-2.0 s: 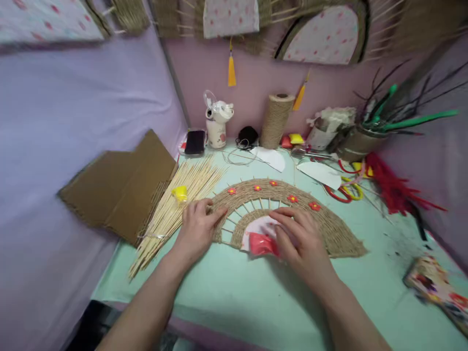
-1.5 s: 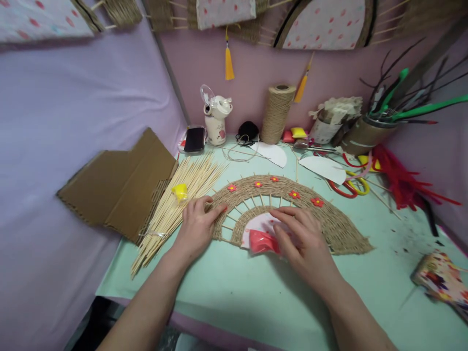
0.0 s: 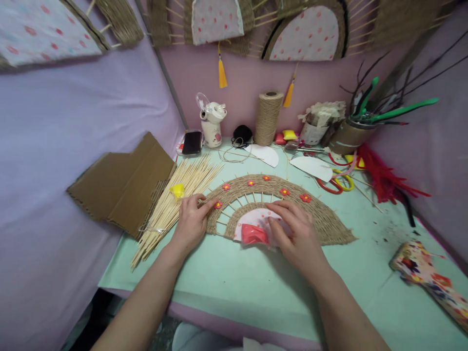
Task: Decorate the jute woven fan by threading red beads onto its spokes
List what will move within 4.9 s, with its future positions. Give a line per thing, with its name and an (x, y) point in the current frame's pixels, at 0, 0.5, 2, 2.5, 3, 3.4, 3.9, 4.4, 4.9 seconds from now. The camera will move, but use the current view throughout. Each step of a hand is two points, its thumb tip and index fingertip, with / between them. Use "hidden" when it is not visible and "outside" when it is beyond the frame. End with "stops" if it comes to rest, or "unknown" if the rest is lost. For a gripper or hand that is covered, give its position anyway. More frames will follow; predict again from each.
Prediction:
red clay in clear bag: (254, 234) (255, 233) (279, 217) (278, 215) (273, 224) (275, 217) (277, 219) stops
left hand: (207, 209)/(219, 201) (251, 247)/(249, 216) (284, 228)/(292, 200) (280, 222)/(291, 210) (277, 221)/(282, 221) (276, 211)/(274, 211) (275, 210)/(275, 211) (281, 216)/(280, 215) (277, 213)/(277, 215)
right hand: (272, 219)/(266, 207) (265, 239)/(263, 210) (295, 224)/(286, 211) unknown

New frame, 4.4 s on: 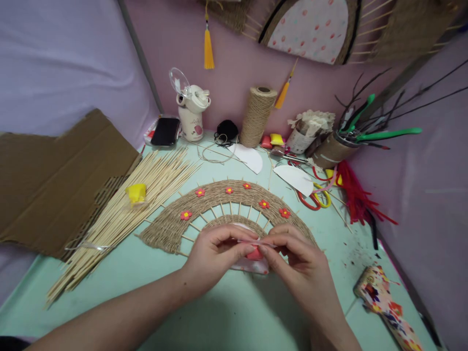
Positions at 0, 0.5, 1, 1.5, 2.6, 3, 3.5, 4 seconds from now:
left hand: (257, 249)/(256, 247) (253, 243)/(252, 244) (254, 242)/(253, 244) (255, 250)/(254, 246) (249, 240)/(254, 243) (249, 240)/(251, 245) (250, 244)/(254, 249) (244, 239)/(248, 246)

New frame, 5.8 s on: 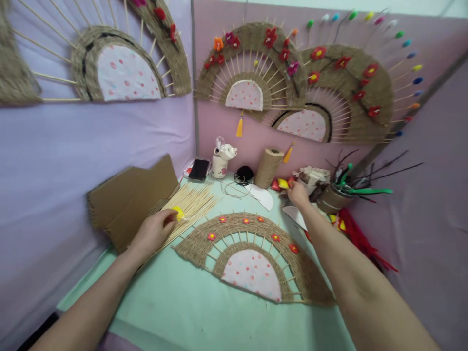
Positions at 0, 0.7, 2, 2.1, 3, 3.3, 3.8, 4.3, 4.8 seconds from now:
yellow clay in clear bag: (178, 214) (256, 238) (263, 260) (262, 261) (262, 259) (262, 263) (261, 265) (260, 267) (256, 265)
left hand: (176, 220)/(178, 215) (258, 234)/(256, 228) (267, 249)/(269, 251) (266, 249)/(268, 250) (263, 247)/(263, 245) (265, 248)/(265, 248) (264, 251)/(266, 253) (266, 252)/(267, 252) (258, 247)/(260, 250)

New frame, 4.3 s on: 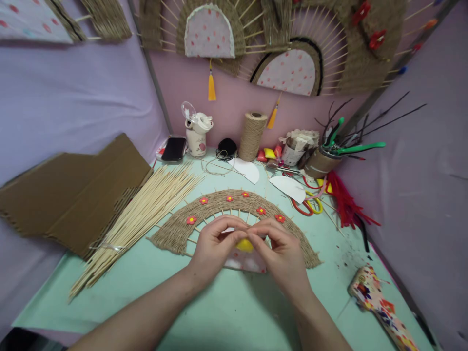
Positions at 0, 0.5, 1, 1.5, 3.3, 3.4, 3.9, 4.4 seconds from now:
yellow clay in clear bag: (245, 244) (241, 241) (246, 238) (259, 226) (267, 141) stops
left hand: (244, 232)/(246, 232) (237, 228)/(238, 230) (244, 229)/(246, 235) (251, 223)/(257, 229) (246, 225)/(253, 233) (248, 226)/(254, 233) (258, 240)/(258, 251) (261, 242)/(260, 255)
right hand: (250, 232)/(247, 236) (250, 233)/(248, 242) (254, 232)/(253, 244) (265, 230)/(259, 237) (278, 139)/(279, 140) (284, 149)/(283, 152) (345, 169)/(339, 168) (287, 191)/(291, 177)

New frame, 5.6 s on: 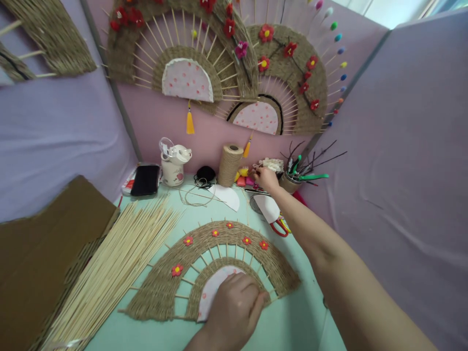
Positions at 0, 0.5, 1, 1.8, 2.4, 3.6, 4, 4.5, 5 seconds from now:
brown clay in clear bag: (255, 174) (260, 196) (241, 261) (238, 272) (232, 245) (235, 279) (236, 283) (240, 306) (244, 308)
second brown clay packet: hidden hidden hidden hidden (279, 178) (253, 198) stops
left hand: (261, 290)/(260, 305) (256, 280)/(258, 288) (235, 255)/(239, 247) (235, 254)/(238, 254) (231, 234)/(228, 226) (240, 288)/(226, 257) (241, 311)/(247, 290) (237, 321)/(239, 328) (234, 321)/(239, 334)
right hand: (256, 174)/(256, 172) (268, 194)/(265, 195) (249, 277)/(249, 264) (286, 197)/(279, 193) (282, 183)/(280, 184) (248, 287)/(256, 292) (238, 299)/(251, 302) (243, 332)/(254, 322) (247, 322)/(257, 317)

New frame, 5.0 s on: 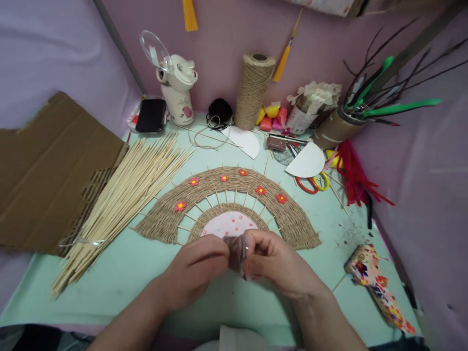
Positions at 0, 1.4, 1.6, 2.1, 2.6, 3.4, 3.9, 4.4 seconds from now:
brown clay in clear bag: (237, 253) (221, 310) (229, 287) (238, 260) (235, 257) (235, 249) (231, 241) (230, 244)
left hand: (223, 262)/(228, 273) (222, 276)/(226, 297) (222, 267)/(224, 284) (233, 276)/(236, 270) (234, 264)/(231, 260) (226, 252)/(238, 241) (221, 243)/(233, 231) (223, 243)/(232, 233)
right hand: (235, 269)/(250, 265) (235, 279)/(253, 276) (236, 262)/(257, 267) (245, 254)/(250, 271) (245, 255)/(250, 271) (248, 241)/(256, 259) (247, 242)/(233, 235) (243, 243)/(235, 238)

